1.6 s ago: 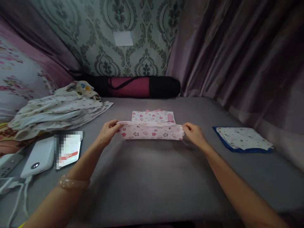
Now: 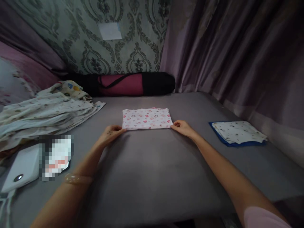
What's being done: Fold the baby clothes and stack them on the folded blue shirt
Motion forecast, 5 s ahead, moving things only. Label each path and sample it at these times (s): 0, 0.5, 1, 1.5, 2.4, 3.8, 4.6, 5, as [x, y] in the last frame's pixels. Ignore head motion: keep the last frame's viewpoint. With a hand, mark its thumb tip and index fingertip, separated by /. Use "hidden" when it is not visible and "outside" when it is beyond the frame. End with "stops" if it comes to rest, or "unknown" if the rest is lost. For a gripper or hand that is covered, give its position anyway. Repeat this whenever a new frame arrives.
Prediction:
pink heart-print baby shirt: [147, 119] [147, 120] [146, 119] [150, 129] [152, 136] [149, 137] stops
left hand: [127, 129]/[124, 132] [125, 130]/[121, 132] [130, 122]/[126, 127] [126, 130]/[125, 126] [143, 132]/[141, 125] [141, 136]/[136, 126] [131, 137]/[129, 129] [131, 138]/[130, 130]
right hand: [171, 126]/[172, 127] [173, 126]/[175, 128] [166, 115]/[168, 118] [170, 124]/[173, 126] [176, 124]/[172, 121] [161, 133]/[160, 126] [163, 130]/[164, 124] [156, 131]/[158, 123]

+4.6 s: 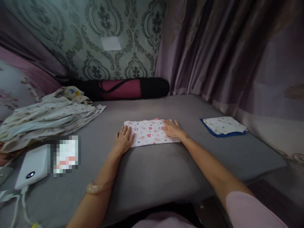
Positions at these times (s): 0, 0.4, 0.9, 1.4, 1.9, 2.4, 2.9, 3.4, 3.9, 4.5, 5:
left hand: [133, 134]/[130, 128] [133, 135]/[131, 129] [131, 134]/[130, 128] [122, 132]/[124, 128] [119, 131]/[121, 127] [119, 131]/[121, 126] [127, 131]/[129, 126] [137, 135]/[137, 128] [144, 128]/[142, 123] [139, 125]/[137, 122] [133, 125]/[133, 122]
right hand: [162, 126]/[162, 121] [156, 127]/[156, 121] [148, 127]/[149, 121] [137, 129]/[139, 122] [127, 129]/[129, 123] [124, 129]/[124, 124] [134, 131]/[135, 124] [149, 126]/[150, 119] [159, 125]/[161, 118] [166, 121]/[167, 121] [167, 122]/[167, 121]

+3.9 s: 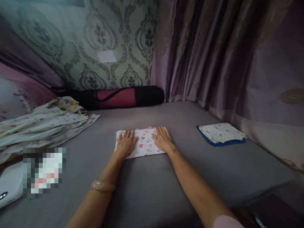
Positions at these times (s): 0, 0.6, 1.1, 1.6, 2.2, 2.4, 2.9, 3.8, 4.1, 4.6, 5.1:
pink heart-print baby shirt: [145, 142] [145, 142] [144, 142] [143, 140] [139, 133] [140, 127] [141, 141] [138, 142] stops
left hand: [137, 138]/[135, 132] [132, 135]/[130, 132] [125, 135]/[126, 132] [122, 133]/[124, 130] [113, 127]/[115, 126] [115, 129]/[118, 128] unknown
right hand: [152, 134]/[156, 127] [160, 130]/[162, 129] [162, 130]/[162, 129] [166, 128]/[165, 124] [174, 119]/[174, 115] [167, 130]/[166, 126] [163, 128]/[160, 126] [148, 134]/[148, 127] [144, 141]/[143, 134] [129, 139]/[131, 131] [115, 139]/[120, 130]

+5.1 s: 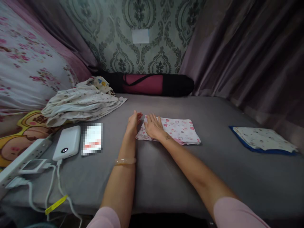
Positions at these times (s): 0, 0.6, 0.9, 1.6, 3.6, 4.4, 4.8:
pink heart-print baby shirt: [169, 130] [169, 130] [169, 130] [169, 130] [178, 131] [271, 133] [265, 136]
left hand: [135, 111]/[142, 113] [150, 115]/[151, 115] [157, 125]/[160, 120] [166, 129]/[163, 122] [163, 119]/[158, 118] [249, 126]/[248, 124] [245, 134]/[231, 125]
right hand: [146, 123]/[148, 116] [160, 119]/[158, 114] [163, 127]/[163, 120] [173, 126]/[174, 120] [199, 132]/[200, 131] outside/[295, 131] outside/[297, 132]

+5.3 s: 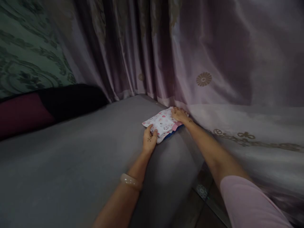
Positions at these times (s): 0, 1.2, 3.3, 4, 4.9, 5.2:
left hand: [157, 130]/[153, 125] [97, 160]/[101, 153] unknown
right hand: [173, 111]/[173, 109] [155, 122]/[155, 116] [46, 214]/[54, 190] [43, 196]/[44, 181] outside [41, 187]/[56, 180]

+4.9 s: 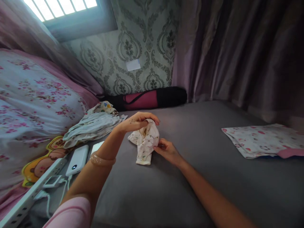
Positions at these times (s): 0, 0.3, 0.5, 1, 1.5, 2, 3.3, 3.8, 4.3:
cream printed long-sleeve baby shirt: [145, 139] [158, 137] [168, 137] [172, 144] [168, 142] [168, 141] [154, 130] [156, 133] [163, 124]
left hand: [151, 125]/[159, 123] [152, 125]/[157, 120] [161, 129]/[164, 123] [170, 131]/[171, 129] [165, 129]/[165, 128] [162, 137]/[160, 138] [134, 108]/[136, 108] [136, 109]/[136, 110] [140, 106]/[142, 109]
right hand: [153, 148]/[153, 146] [175, 133]/[178, 134] [193, 134]/[192, 128] [183, 137]/[181, 133] [179, 132]/[177, 132] [183, 129]/[182, 132] [173, 107]/[171, 108] [175, 106]/[175, 106] [181, 101]/[181, 102]

